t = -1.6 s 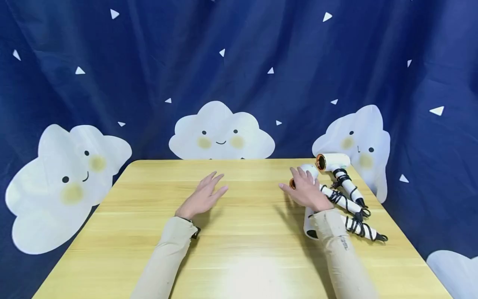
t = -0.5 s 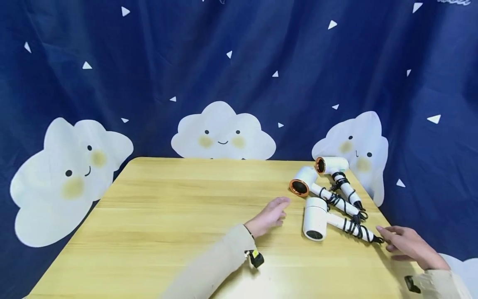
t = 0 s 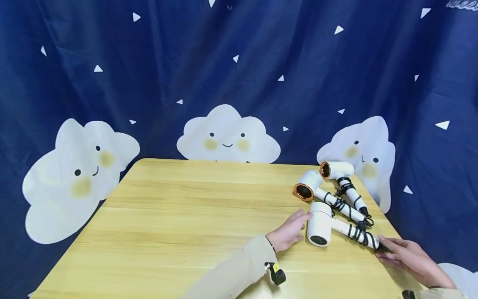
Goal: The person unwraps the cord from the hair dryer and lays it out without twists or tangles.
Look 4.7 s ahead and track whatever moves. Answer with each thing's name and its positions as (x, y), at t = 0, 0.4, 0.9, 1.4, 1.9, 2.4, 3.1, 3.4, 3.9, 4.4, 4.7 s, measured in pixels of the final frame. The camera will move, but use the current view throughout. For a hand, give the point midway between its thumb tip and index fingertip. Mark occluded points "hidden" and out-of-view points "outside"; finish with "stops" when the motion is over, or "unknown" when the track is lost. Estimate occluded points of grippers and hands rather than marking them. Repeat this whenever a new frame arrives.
white hair dryer with black cord: (338, 225) (337, 228) (327, 226) (307, 208) (284, 185) (264, 169) (243, 172) (242, 172) (237, 172) stops
left hand: (308, 214) (316, 219) (305, 219) (282, 203) (257, 184) (233, 169) (214, 166) (219, 173) (222, 181) stops
right hand: (381, 241) (372, 247) (363, 243) unknown

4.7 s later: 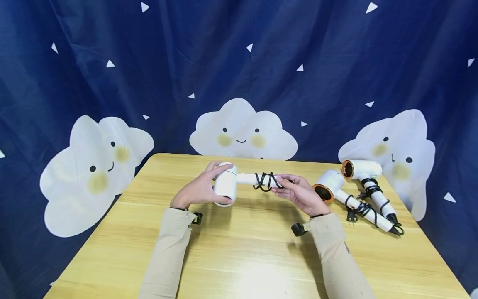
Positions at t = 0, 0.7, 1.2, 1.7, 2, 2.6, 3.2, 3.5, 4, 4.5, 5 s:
right hand: (275, 178) (284, 173) (281, 184) (275, 189) (276, 189) (284, 176) (287, 170) (286, 168) (282, 170) (277, 179) (275, 189)

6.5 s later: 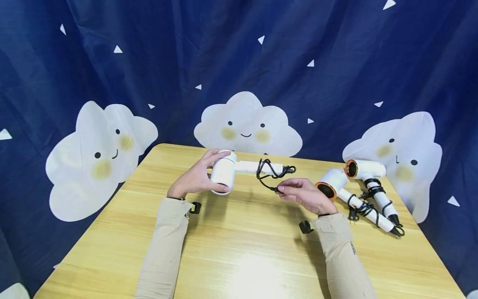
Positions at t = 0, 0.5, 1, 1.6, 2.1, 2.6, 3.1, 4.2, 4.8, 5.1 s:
right hand: (278, 189) (290, 179) (298, 166) (303, 161) (299, 163) (291, 173) (289, 184) (290, 178) (301, 172) (306, 168)

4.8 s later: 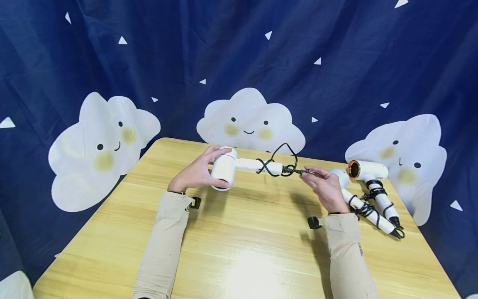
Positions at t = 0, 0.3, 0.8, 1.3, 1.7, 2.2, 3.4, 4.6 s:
right hand: (303, 171) (309, 167) (314, 161) (313, 157) (309, 158) (300, 165) (295, 179) (291, 188)

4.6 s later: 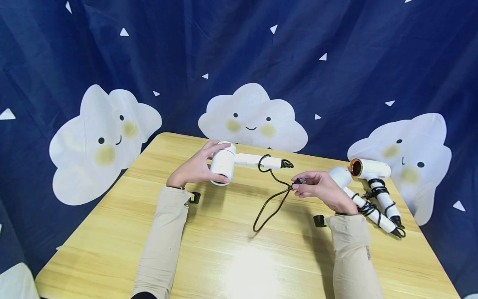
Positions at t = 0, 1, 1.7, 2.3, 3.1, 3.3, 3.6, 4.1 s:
right hand: (293, 186) (297, 184) (306, 171) (311, 163) (324, 157) (327, 157) (332, 155) (324, 157)

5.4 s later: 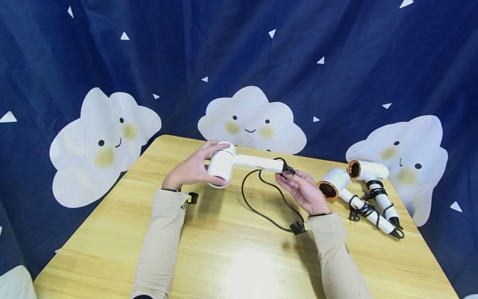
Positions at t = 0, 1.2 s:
right hand: (284, 173) (315, 158)

